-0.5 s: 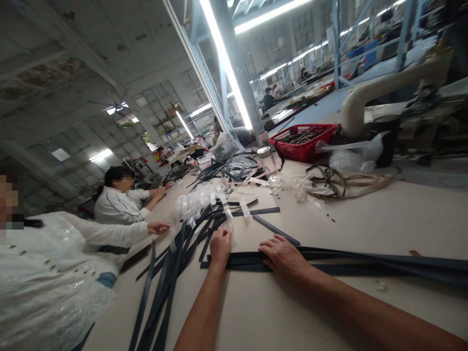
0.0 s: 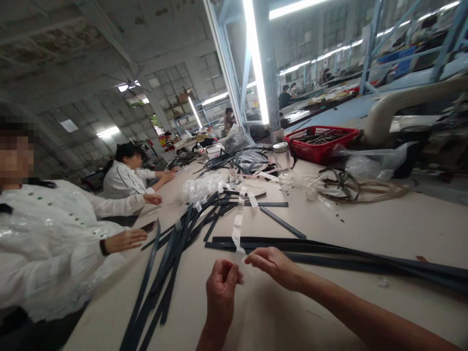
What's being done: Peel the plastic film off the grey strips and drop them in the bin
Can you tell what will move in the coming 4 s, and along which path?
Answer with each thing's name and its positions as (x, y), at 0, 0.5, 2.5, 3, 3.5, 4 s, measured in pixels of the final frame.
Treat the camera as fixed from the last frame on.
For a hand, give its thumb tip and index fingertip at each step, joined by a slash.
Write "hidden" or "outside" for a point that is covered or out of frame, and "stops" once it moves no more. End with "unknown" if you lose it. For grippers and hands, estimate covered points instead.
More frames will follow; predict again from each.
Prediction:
long grey strip: hidden hidden hidden hidden (247, 281) (285, 266)
clear plastic film sleeve: (238, 229) (237, 237) hidden hidden (177, 276) (187, 270)
left hand: (237, 266)/(236, 274) (266, 287)/(262, 274) unknown

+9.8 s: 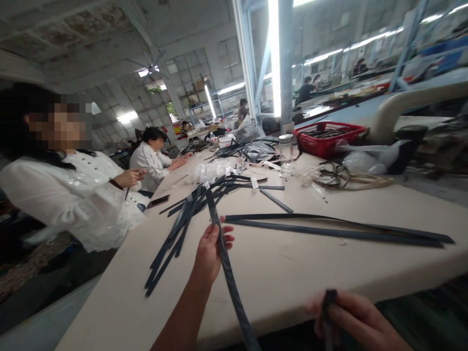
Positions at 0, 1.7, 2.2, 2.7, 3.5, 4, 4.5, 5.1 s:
long grey strip: (238, 307) (208, 287) hidden hidden hidden hidden hidden hidden
long grey strip: (329, 232) (329, 232) (329, 232) (329, 232) (333, 215) (346, 211) (352, 220) (357, 231)
long grey strip: (329, 219) (329, 219) (329, 219) (329, 219) (333, 234) (344, 221) (352, 229) (361, 239)
clear plastic film sleeve: (238, 307) (208, 287) hidden hidden hidden hidden hidden hidden
left hand: (218, 224)/(221, 219) outside unknown

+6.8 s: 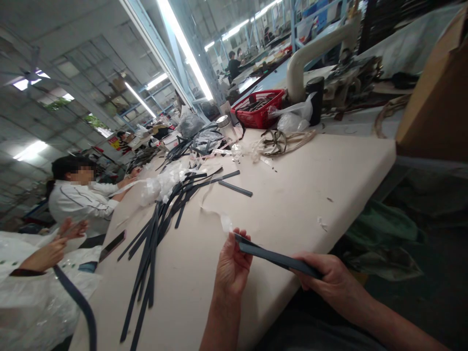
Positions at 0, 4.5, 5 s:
long grey strip: (303, 268) (276, 258) (264, 267)
clear plastic film sleeve: (224, 222) (267, 253) (264, 270)
left hand: (233, 234)/(235, 231) (330, 307)/(330, 298) (214, 221)/(225, 218)

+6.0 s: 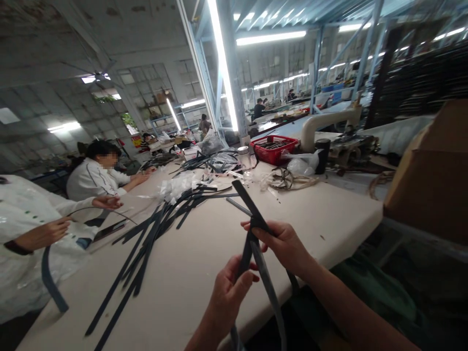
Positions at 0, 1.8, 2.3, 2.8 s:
long grey strip: (271, 297) outside outside hidden
long grey strip: (282, 253) hidden hidden (223, 291)
clear plastic film sleeve: (271, 297) outside outside hidden
left hand: (253, 267)/(258, 261) (187, 298)/(205, 288) outside unknown

